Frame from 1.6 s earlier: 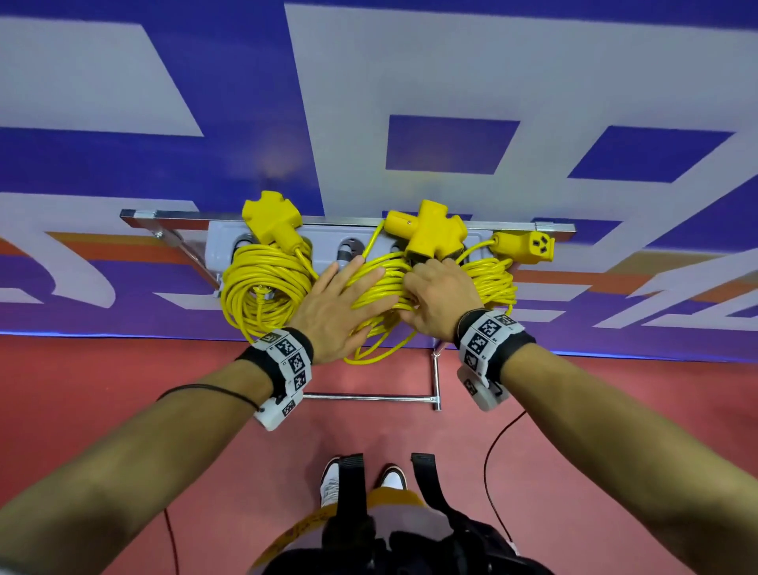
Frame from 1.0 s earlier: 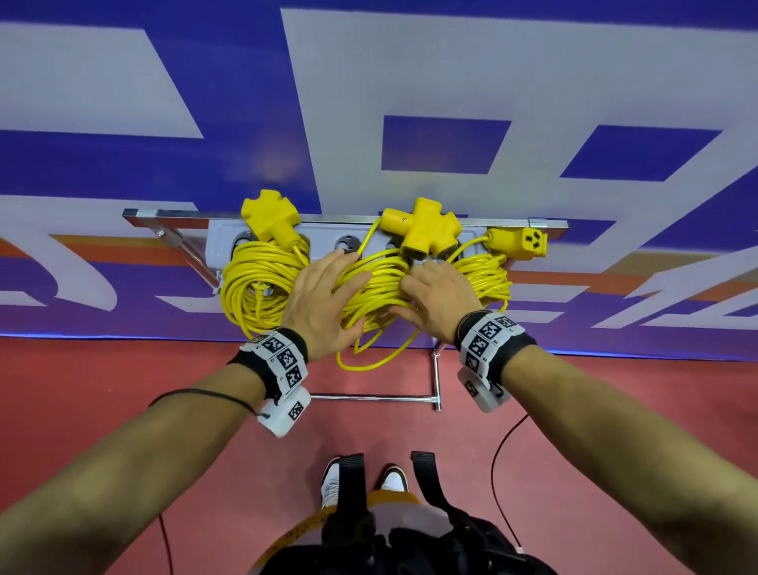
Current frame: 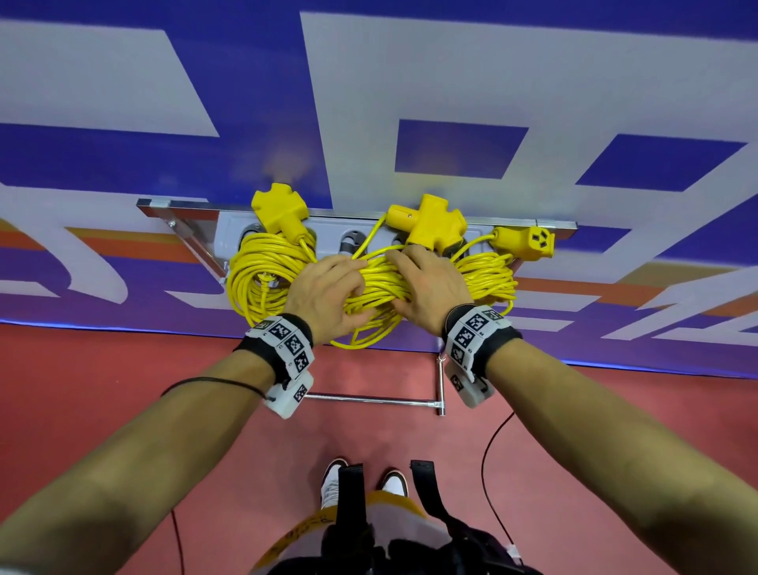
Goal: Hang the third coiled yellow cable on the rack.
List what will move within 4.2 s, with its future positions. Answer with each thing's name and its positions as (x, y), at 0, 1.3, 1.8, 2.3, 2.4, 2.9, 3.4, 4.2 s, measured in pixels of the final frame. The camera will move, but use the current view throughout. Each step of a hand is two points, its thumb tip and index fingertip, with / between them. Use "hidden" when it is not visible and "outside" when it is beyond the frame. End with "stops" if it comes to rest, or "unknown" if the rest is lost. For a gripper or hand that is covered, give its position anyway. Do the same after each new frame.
coiled yellow extension cable: (374, 294) (377, 280) (372, 277) (372, 284) (374, 286) (372, 283) (372, 281) (366, 277)
left hand: (372, 317)/(355, 300) (369, 282)/(370, 237) (366, 263)/(364, 212) (361, 290)/(340, 252) (365, 290)/(341, 254) (346, 285)/(345, 259) (362, 284)/(354, 255) (361, 287)/(351, 261)
right hand: (398, 312)/(393, 262) (390, 285)/(381, 235) (385, 260)/(378, 223) (382, 271)/(372, 238) (381, 273)/(374, 242) (381, 285)/(363, 243) (371, 282)/(365, 249) (389, 286)/(370, 254)

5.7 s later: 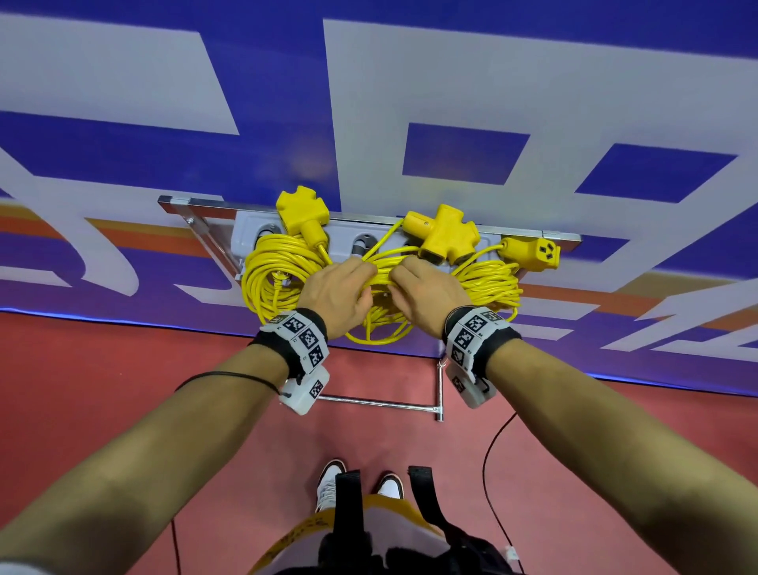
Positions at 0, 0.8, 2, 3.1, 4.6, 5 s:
coiled yellow extension cable: (381, 294) (386, 299) (386, 298) (406, 303) stops
left hand: (369, 291)/(367, 282) (370, 287)/(372, 270) (374, 314)/(372, 272) (402, 294)/(414, 286) (413, 309)/(416, 293) (406, 315)/(416, 294)
right hand: (389, 288)/(399, 287) (415, 285)/(407, 275) (404, 321)/(416, 303) (445, 302)/(444, 306) (455, 301)/(449, 302) (440, 307)/(439, 305)

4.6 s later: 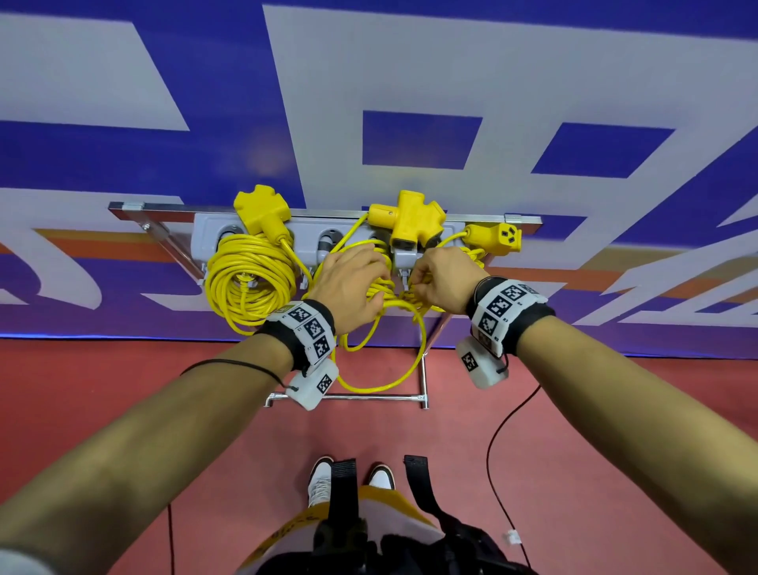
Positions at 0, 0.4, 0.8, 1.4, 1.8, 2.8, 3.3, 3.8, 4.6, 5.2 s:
coiled yellow extension cable: (379, 290) (375, 293) (363, 289) (350, 287) (353, 284) (349, 289) (346, 292) (344, 308) (334, 294) (338, 281)
left hand: (381, 297)/(384, 282) (375, 304)/(383, 282) (343, 284)/(355, 267) (306, 374)/(310, 365) (320, 330)/(310, 320) (324, 381)/(328, 379) (318, 405)/(312, 423) (317, 433)/(302, 437) (359, 373)/(290, 316) (327, 293)/(309, 268)
right hand: (421, 287)/(417, 288) (407, 293)/(407, 291) (397, 308)/(404, 313) (399, 360)/(414, 352) (376, 344)/(374, 342) (310, 437)/(326, 418) (339, 418)/(368, 367) (358, 399)/(339, 379) (347, 274)/(366, 259) (365, 238)/(372, 246)

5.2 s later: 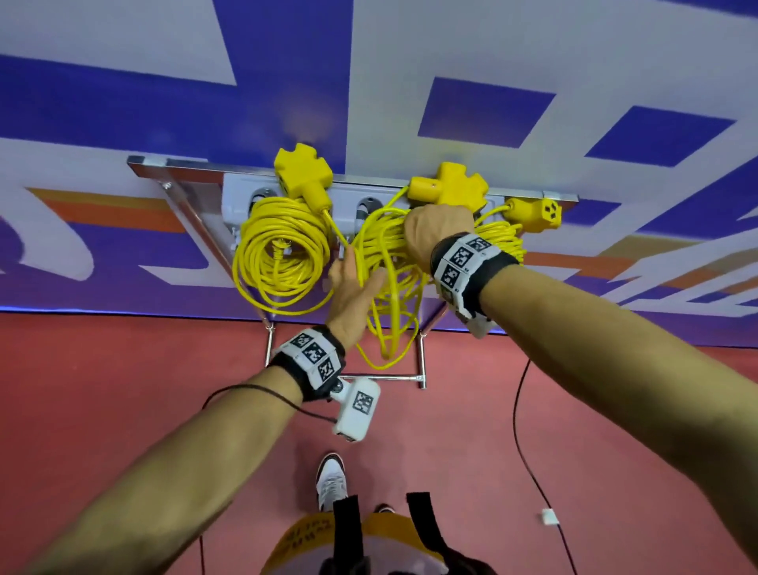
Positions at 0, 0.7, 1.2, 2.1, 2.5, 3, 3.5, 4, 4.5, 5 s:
coiled yellow extension cable: (386, 261) (390, 254) (382, 256) (395, 261) (392, 274) (398, 267) (394, 256) (381, 255) (379, 259) (367, 261)
yellow multi-outlet socket head: (303, 171) (303, 171) (303, 171) (303, 171) (303, 171) (303, 171) (303, 171) (303, 171) (303, 171) (308, 156)
left hand: (387, 273)/(350, 246) (360, 227)/(353, 235) (358, 231)/(355, 240) (364, 257)/(362, 252) (383, 294)/(337, 239) (363, 254)/(362, 239) (398, 180)/(402, 166) (353, 180)/(369, 160) (349, 206)/(350, 188) (322, 158)/(320, 138)
right hand: (416, 216)/(418, 225) (416, 328)/(428, 311) (367, 355)/(375, 346) (450, 290)/(438, 305) (433, 238)/(423, 238) (446, 248)/(446, 271) (414, 225)/(412, 175) (399, 235)/(382, 207) (391, 245)/(375, 213) (353, 231)/(352, 201)

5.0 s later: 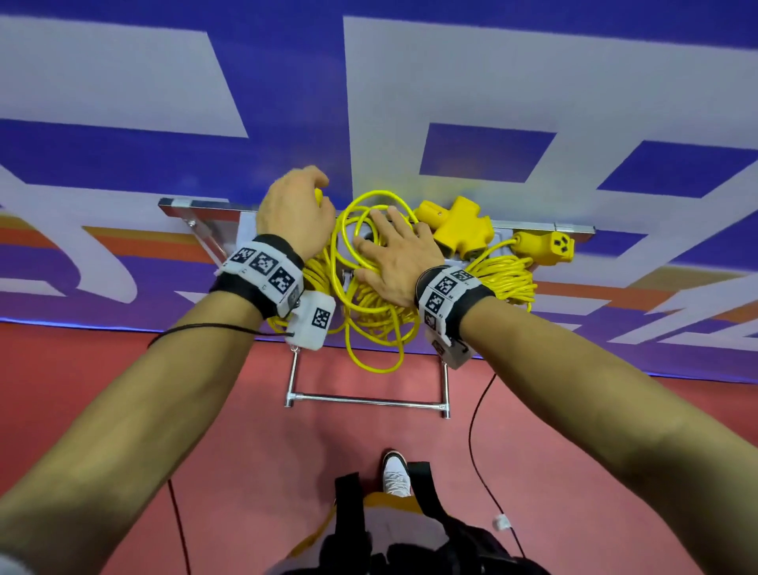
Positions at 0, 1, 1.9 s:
yellow multi-outlet socket head: (315, 197) (352, 213) (361, 220)
left hand: (325, 201)/(324, 181) (346, 240)/(344, 198) (357, 241)/(348, 205)
right hand: (356, 268)/(357, 238) (355, 277)/(379, 236) (394, 265)/(406, 238)

